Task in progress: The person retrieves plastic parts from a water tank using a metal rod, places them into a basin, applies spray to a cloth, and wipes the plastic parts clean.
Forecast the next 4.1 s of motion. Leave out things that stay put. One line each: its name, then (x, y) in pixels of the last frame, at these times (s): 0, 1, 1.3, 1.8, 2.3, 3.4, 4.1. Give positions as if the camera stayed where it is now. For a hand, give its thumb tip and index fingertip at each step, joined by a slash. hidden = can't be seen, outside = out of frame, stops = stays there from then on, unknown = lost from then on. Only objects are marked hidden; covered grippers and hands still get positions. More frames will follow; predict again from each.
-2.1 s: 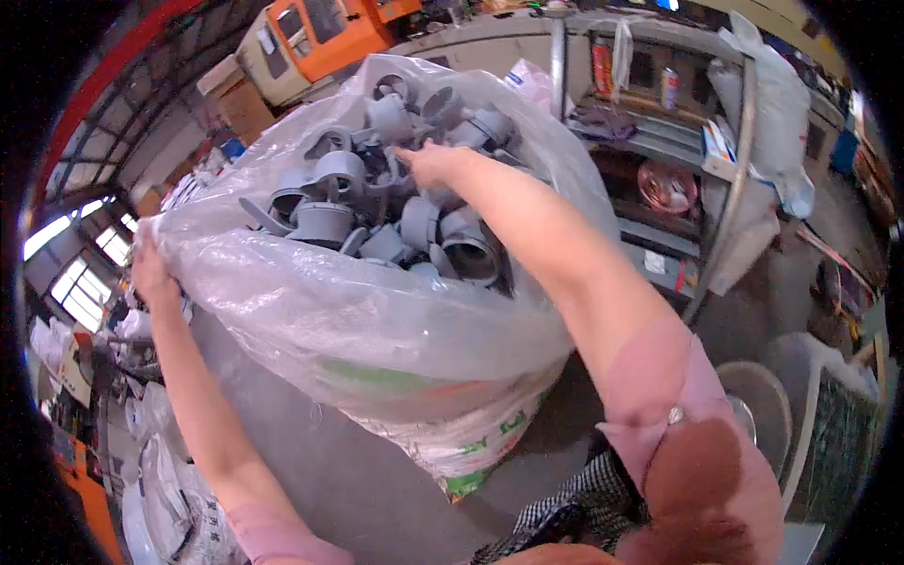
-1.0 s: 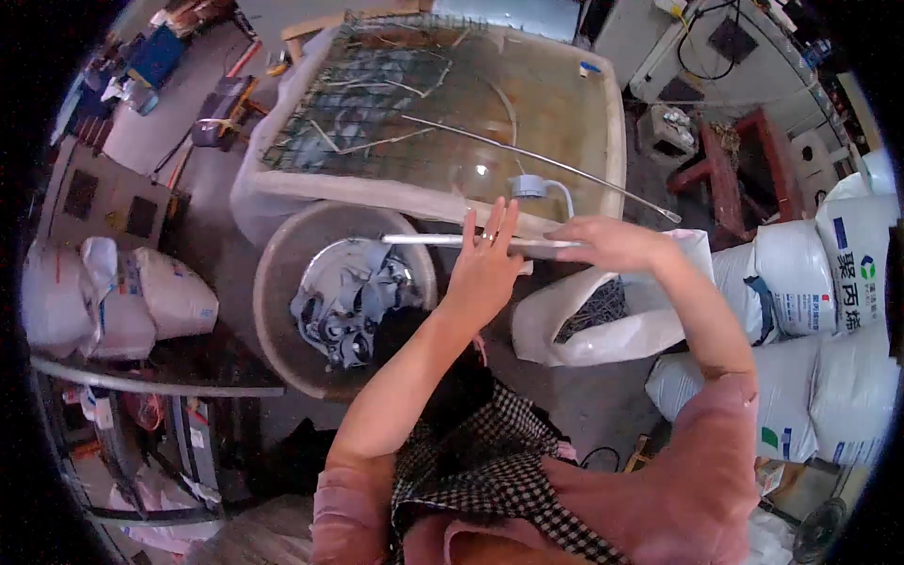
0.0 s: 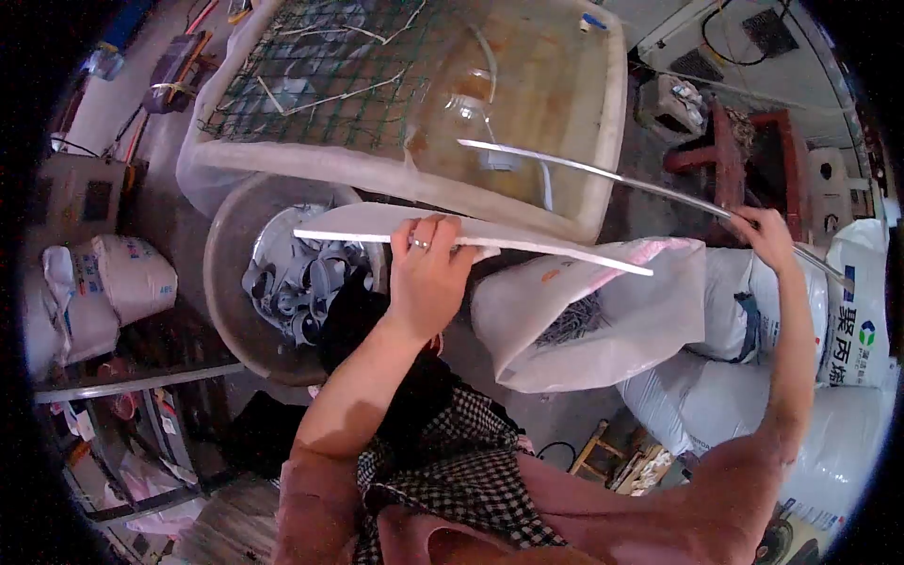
white rectangular board: (477, 234) (479, 231) (481, 230) (480, 225) (495, 232) (497, 234) (455, 221)
long metal rod: (664, 189) (641, 168) (645, 181) (630, 178) (573, 138) (559, 117) (469, 94)
gray plastic part with curved handle: (501, 160) (443, 129) (434, 130) (427, 114) hidden hidden hidden
left hand: (475, 258)/(468, 249) (459, 270)/(455, 259) stops
right hand: (735, 221)/(738, 216) (650, 174)/(656, 173) (667, 192)/(672, 188) (640, 189)/(646, 187) (546, 139)/(553, 137) (554, 120)/(561, 120) (456, 95)/(464, 94)

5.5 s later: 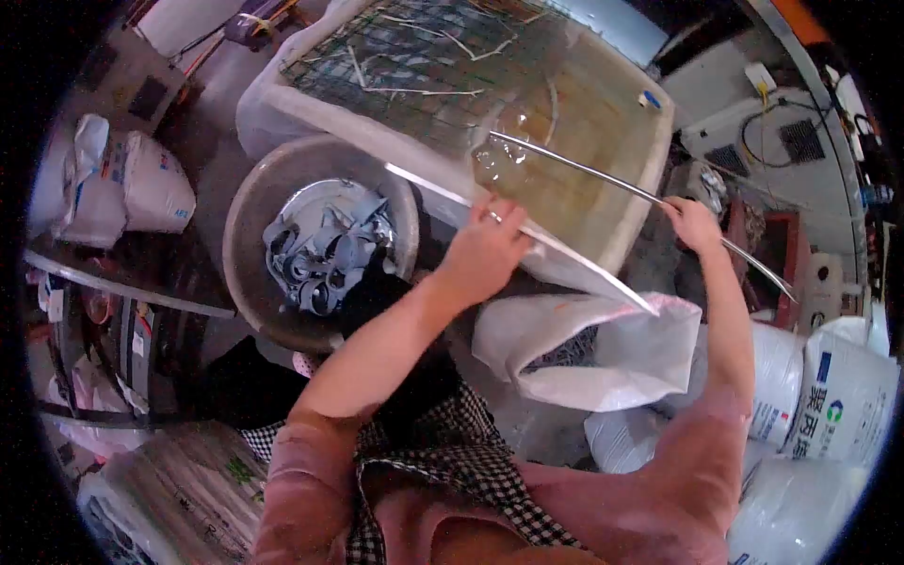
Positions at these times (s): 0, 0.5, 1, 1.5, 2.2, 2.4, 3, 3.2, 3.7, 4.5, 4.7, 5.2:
white rectangular board: (531, 233) (541, 246) (512, 218) stops
long metal rod: (650, 196) (598, 188) (545, 159) (451, 121) stops
white wiping cloth: hidden (548, 252) (188, 282) (192, 299) (177, 305) (167, 321) (157, 290) (178, 312) (143, 339) (163, 308) (185, 342) (142, 300)
gray plastic part with curved handle: hidden hidden hidden hidden (252, 234) (235, 253) (222, 278) (230, 260) (232, 268) (203, 328) (171, 297) (203, 308)
left hand: (521, 254)/(521, 245) (530, 251)/(536, 243) (177, 275)/(182, 273) (186, 289)/(190, 289) (164, 299)/(168, 293) (154, 315)/(157, 307) (149, 298)/(158, 279) (154, 306)/(157, 288) (125, 334)/(143, 316) (146, 310)/(146, 290) (173, 327)/(139, 303) (130, 305)/(142, 289)
right hand: (665, 206)/(668, 204) (638, 227)/(637, 218) (425, 75)/(415, 48) (366, 207)/(357, 198) (268, 237)/(248, 210) (256, 260)/(229, 224) (244, 271)/(207, 252) (246, 263)/(213, 243) (243, 266)/(217, 242) (218, 333)/(188, 310) (218, 351)/(188, 333) (215, 322)/(198, 313)

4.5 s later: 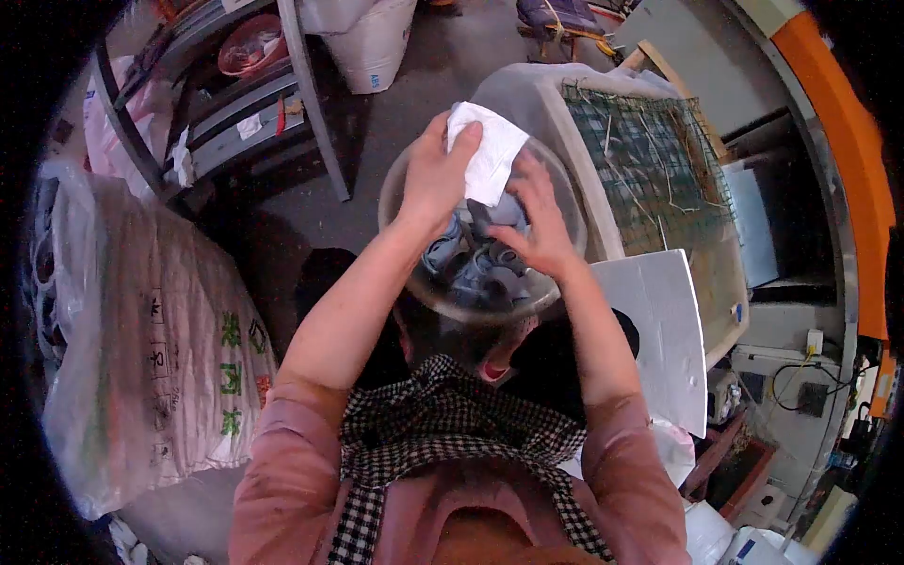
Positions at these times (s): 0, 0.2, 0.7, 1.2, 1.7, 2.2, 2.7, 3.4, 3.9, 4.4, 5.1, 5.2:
white wiping cloth: (486, 150) (519, 206) (450, 112) (494, 139) (493, 147) (507, 158) (444, 104) (434, 123) (465, 135) (522, 152) (462, 138) (451, 131)
gray plastic part with curved handle: (506, 209) (511, 156) (517, 197) (507, 212) (521, 209) (514, 245) (507, 240) (536, 163) (559, 153) (546, 166) (503, 198) (498, 187)
left hand: (481, 131)/(470, 113) (533, 186)/(500, 121) (437, 98)/(458, 105) (491, 116)/(491, 123) (488, 127)/(486, 135) (503, 141)/(476, 123) (426, 91)/(446, 112) (421, 101)/(438, 111) (457, 113)/(470, 117) (533, 151)/(514, 132) (455, 129)/(476, 139) (443, 123)/(468, 130)
right hand: (500, 225)/(502, 180) (486, 237)/(488, 195) (510, 215)/(506, 193) (509, 227)/(502, 204) (519, 219)/(519, 191) (555, 188)/(549, 196) (552, 189)/(543, 191) (595, 158)/(570, 151) (589, 160)/(577, 144) (567, 158)/(548, 145) (568, 154)/(531, 142) (550, 174)/(535, 145)

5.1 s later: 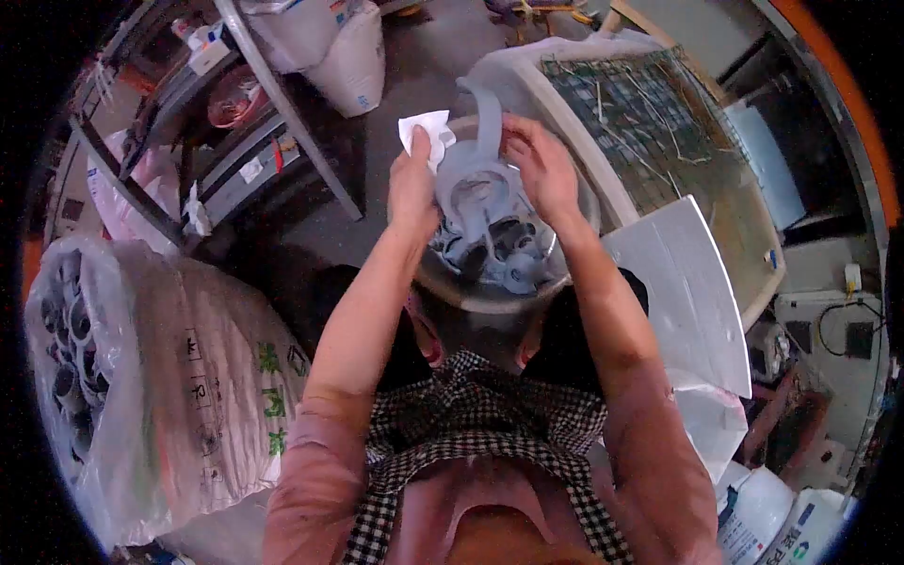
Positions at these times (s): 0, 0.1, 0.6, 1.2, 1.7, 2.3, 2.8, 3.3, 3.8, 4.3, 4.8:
white wiping cloth: (427, 137) (414, 133) (424, 133) (444, 125) (472, 144) (400, 110) (478, 149) (478, 152) (454, 167) (483, 166) (459, 147)
gray plastic part with curved handle: (477, 184) (468, 174) (482, 165) (495, 152) (506, 152) (486, 164) (505, 155) (510, 173) (508, 173) (513, 168) (494, 157)
left hand: (416, 130)/(443, 134) (403, 128)/(432, 128) (408, 123)/(433, 124) (441, 109)/(452, 117) (474, 144)/(453, 127) (396, 102)/(422, 116) (476, 145)/(450, 126) (476, 148)/(476, 143) (454, 152)/(449, 149) (508, 182)/(481, 163) (486, 171)/(462, 154)
right hand: (526, 124)/(491, 123) (509, 148)/(492, 124) (485, 168)/(497, 135) (505, 170)/(517, 127) (497, 164)/(516, 129) (492, 176)/(505, 139) (497, 173)/(512, 131) (510, 184)/(514, 141) (502, 174)/(507, 148) (514, 175)/(526, 158) (523, 144)/(547, 125)

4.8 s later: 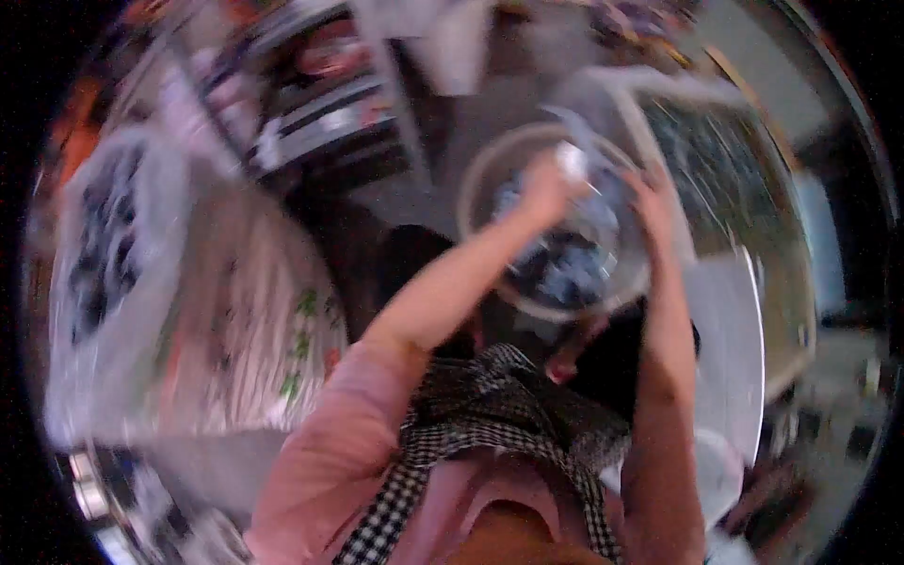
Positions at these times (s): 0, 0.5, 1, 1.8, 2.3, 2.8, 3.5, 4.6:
white rectangular board: (723, 339) (723, 339) (723, 339) (722, 379) (725, 376) (719, 384) (715, 380) (711, 371)
long metal rod: hidden hidden hidden (740, 385) (755, 394) (752, 468) (759, 425) (753, 366)
white wiping cloth: (571, 161) (63, 188) (654, 204) (720, 409) (731, 407) stops
gray plastic part with curved handle: hidden hidden hidden (791, 335) (791, 335) (806, 358) (793, 308) hidden
left hand: (588, 191)/(571, 168) (87, 180)/(85, 186) (679, 267)/(681, 247) (718, 399)/(720, 394) (727, 399)/(729, 392) stops
right hand: (626, 178)/(649, 168) (647, 180)/(652, 166) (769, 419)/(774, 407) (734, 435)/(744, 429) (750, 449)/(755, 447) (743, 517)/(745, 520) (759, 436)/(759, 441) (754, 368)/(751, 373)

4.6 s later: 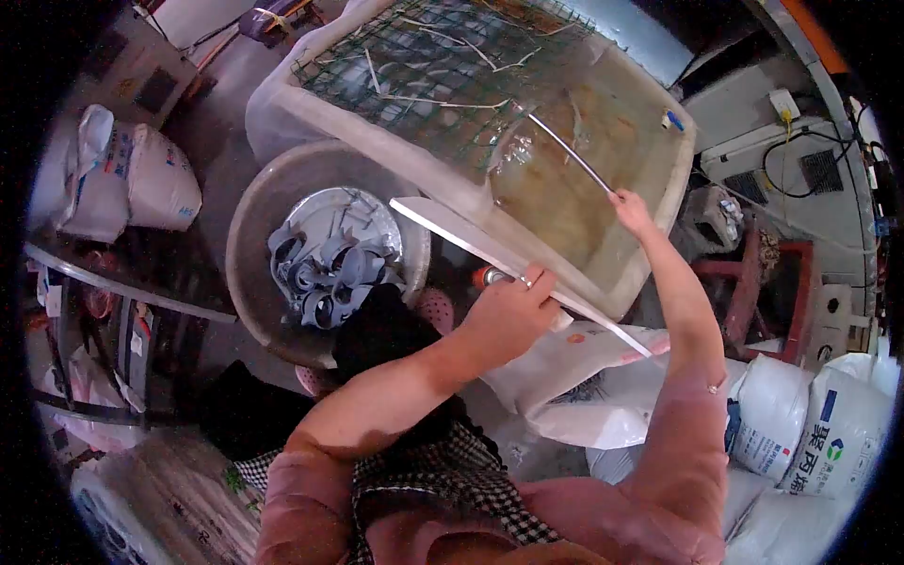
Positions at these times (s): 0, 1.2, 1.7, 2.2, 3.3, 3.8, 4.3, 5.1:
white rectangular board: (525, 277) (522, 244) stops
long metal rod: (607, 191) (471, 132) stops
white wiping cloth: (561, 319) (178, 299) (165, 326) (169, 320) (163, 405) (122, 357) (137, 332) (173, 335)
gray plastic part with curved handle: hidden hidden (351, 277) (300, 234) (210, 312) (211, 327) (214, 322) (198, 306)
left hand: (542, 318)/(538, 308) (181, 291)/(192, 280) (154, 320)/(162, 311) (158, 317)/(165, 311) (159, 399)/(150, 389) (111, 358)/(123, 342) (126, 337)/(139, 321) (163, 337)/(166, 323)
right hand: (608, 194)/(612, 199) (645, 164)/(646, 146) (366, 271)/(344, 268) (313, 250)/(298, 210) (203, 314)/(186, 289) (216, 319)/(187, 297) (233, 309)/(189, 292) (222, 313)/(192, 279)

